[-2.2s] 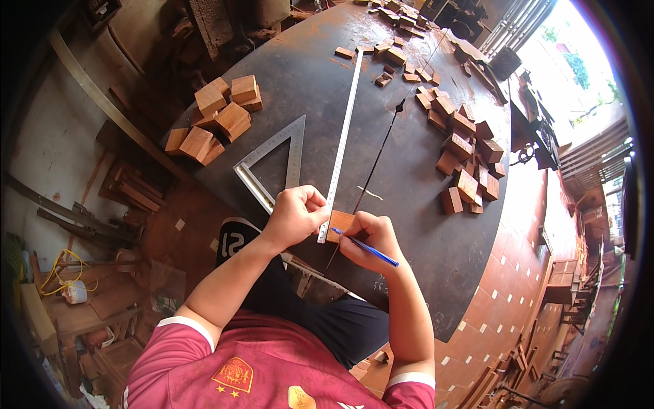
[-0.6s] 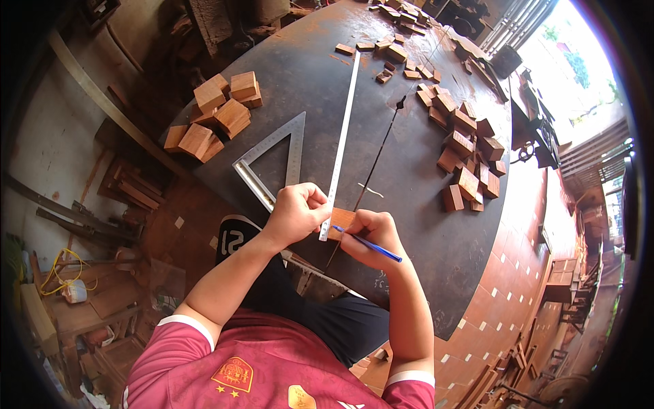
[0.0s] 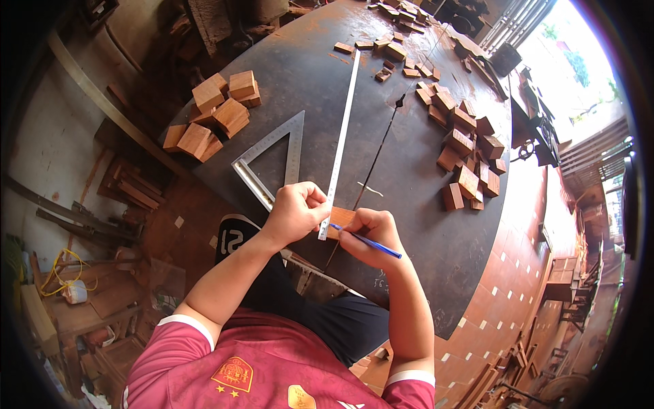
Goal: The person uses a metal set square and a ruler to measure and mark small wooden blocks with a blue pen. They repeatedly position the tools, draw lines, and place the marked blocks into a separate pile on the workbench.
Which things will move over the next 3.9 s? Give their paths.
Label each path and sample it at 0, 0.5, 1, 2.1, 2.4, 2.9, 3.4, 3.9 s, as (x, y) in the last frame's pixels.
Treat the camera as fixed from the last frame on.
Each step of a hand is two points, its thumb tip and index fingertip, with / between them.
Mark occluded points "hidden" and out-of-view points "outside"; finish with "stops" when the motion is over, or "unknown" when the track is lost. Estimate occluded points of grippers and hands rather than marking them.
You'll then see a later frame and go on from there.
long steel ruler: (341, 144) (341, 145) (342, 144) (333, 132) (338, 113) stops
metal triangular set square: (293, 163) (293, 163) (293, 163) (293, 163) (293, 163) (288, 167) (291, 171) (253, 204)
blue pen: (368, 241) (371, 232) (368, 232) (404, 220) (359, 224) (355, 220) (350, 221) (360, 217)
left hand: (330, 203)/(325, 207) (331, 204)/(325, 208) (331, 204)/(325, 207) (321, 186)/(318, 186) (279, 150)/(266, 129) (250, 174)/(231, 155) (245, 161)/(234, 149) (221, 154)/(230, 154)
right hand: (342, 232)/(353, 236) (344, 221)/(356, 226) (343, 220)/(353, 226) (371, 202)/(375, 201) (341, 248)/(347, 205) (337, 249)/(345, 201) (341, 241)/(341, 205) (338, 236)/(354, 199)

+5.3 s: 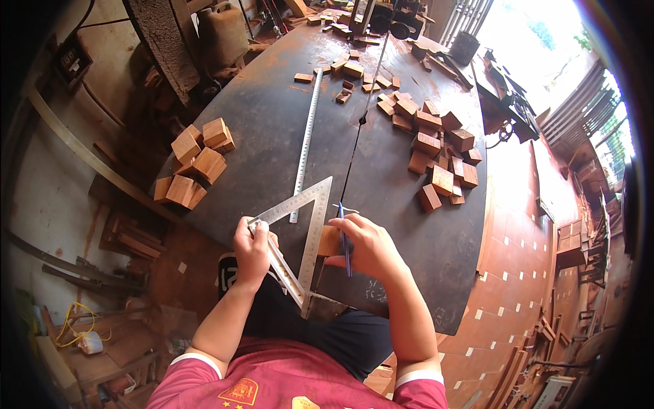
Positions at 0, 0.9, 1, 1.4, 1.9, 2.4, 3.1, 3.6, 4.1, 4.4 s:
blue pen: (345, 240) (367, 237) (365, 238) (359, 241) (358, 242) (358, 252) (366, 240) (359, 239) (357, 239) (359, 246)
right hand: (330, 260)/(334, 224) (348, 228)/(343, 222) (346, 229)/(345, 226) (342, 233)/(345, 233) (341, 234)/(343, 235) (334, 249)/(342, 252) (345, 234)/(350, 236) (340, 233)/(344, 235) (338, 232)/(342, 235) (336, 244)/(342, 247)

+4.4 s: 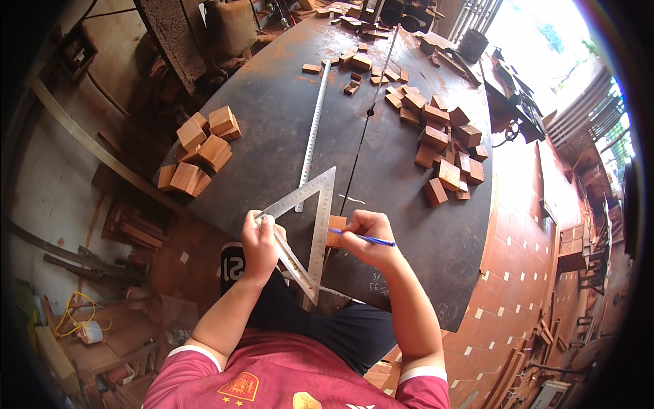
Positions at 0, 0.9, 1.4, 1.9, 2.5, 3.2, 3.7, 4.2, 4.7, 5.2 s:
metal triangular set square: (320, 235) (328, 234) (330, 234) (331, 235) (331, 235) (270, 212) (276, 197) stops
blue pen: (364, 237) (375, 226) (374, 228) (374, 228) (374, 231) (384, 217) (358, 224) (405, 224) (393, 215) (369, 220)
small square wooden block: (332, 232) (332, 232) (332, 232) (332, 232) (332, 232) (332, 232) (331, 231) (348, 220) (336, 225) (332, 230)
left hand: (267, 215)/(269, 220) (276, 213)/(278, 218) (278, 214)/(280, 218) (279, 215)/(281, 218) (279, 215)/(281, 219) (217, 195)/(221, 200) (229, 199)/(228, 186) (331, 261)/(310, 207) (332, 250)/(314, 217) (306, 207)/(291, 186)
right hand: (341, 235)/(348, 238) (357, 221)/(363, 226) (355, 221)/(361, 227) (356, 221)/(360, 226) (355, 226)/(360, 230) (366, 203)/(366, 201) (338, 246)/(344, 214) (375, 217)/(356, 206) (369, 210)/(363, 206) (339, 225)/(357, 210)

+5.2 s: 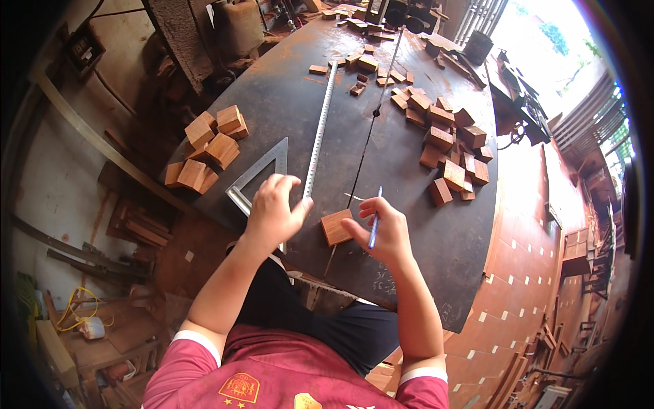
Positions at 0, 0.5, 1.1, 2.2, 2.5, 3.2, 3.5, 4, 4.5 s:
long steel ruler: (319, 134) (320, 133) (299, 145) (326, 136) (331, 146) (326, 152) stops
blue pen: (375, 219) (357, 226) (358, 224) (343, 229) (346, 231) (347, 231) (347, 231) (347, 231) (358, 234)
small square wooden block: (338, 227) (336, 226) (336, 229) (323, 226) stops
left hand: (313, 205)/(298, 184) (307, 201)/(294, 198) (293, 224)/(290, 228) (301, 215)/(298, 218) (306, 221)/(302, 224) (307, 225)/(303, 227) stops
right hand: (345, 223)/(363, 209) (338, 243)/(347, 214) (332, 245)/(346, 212) (329, 246)/(333, 218) (333, 248)/(332, 221) (333, 248)/(333, 222) (333, 247)/(333, 222) (332, 245)/(334, 221) (343, 226)/(339, 223)

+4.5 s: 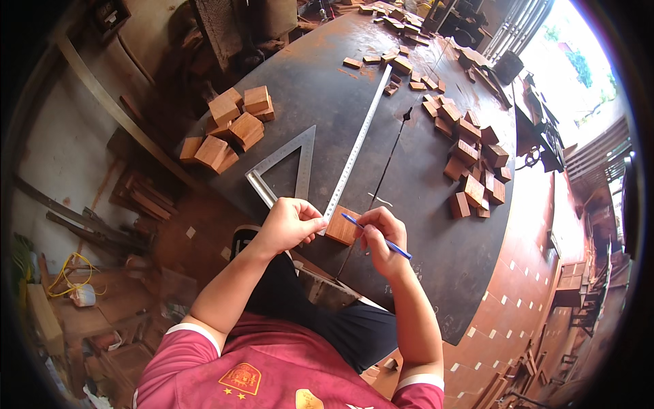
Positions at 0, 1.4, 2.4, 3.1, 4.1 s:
blue pen: (377, 236) (365, 244) (371, 236) stops
right hand: (364, 227)/(360, 223) (343, 232)/(354, 237) (351, 225)/(357, 227) stops

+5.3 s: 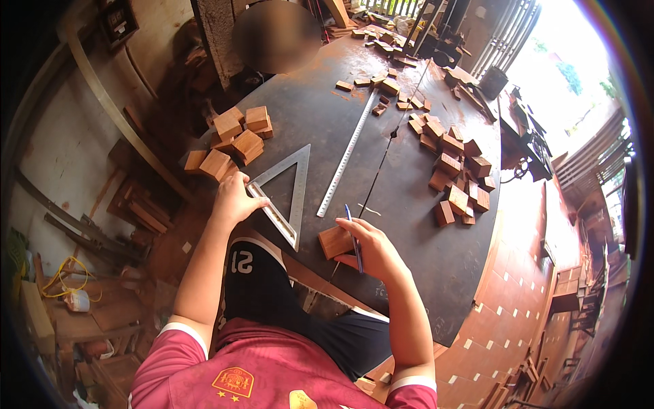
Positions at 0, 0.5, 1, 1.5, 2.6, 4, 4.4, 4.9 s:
metal triangular set square: (298, 197) (297, 199) (329, 233) stops
blue pen: (355, 238) (366, 231) (364, 231) (362, 233) (376, 236) (372, 239) (372, 238) (371, 244)
small square wooden block: (335, 241) (343, 233) stops
left hand: (266, 202)/(247, 182) (262, 190)/(257, 175) (289, 211)/(293, 210) stops
right hand: (338, 260)/(341, 221) (345, 250)/(355, 212) (341, 248)/(355, 215) (342, 247)/(356, 219) (361, 224)/(358, 224) (354, 225)/(358, 228) (355, 225)/(359, 228) (350, 234)/(358, 239)

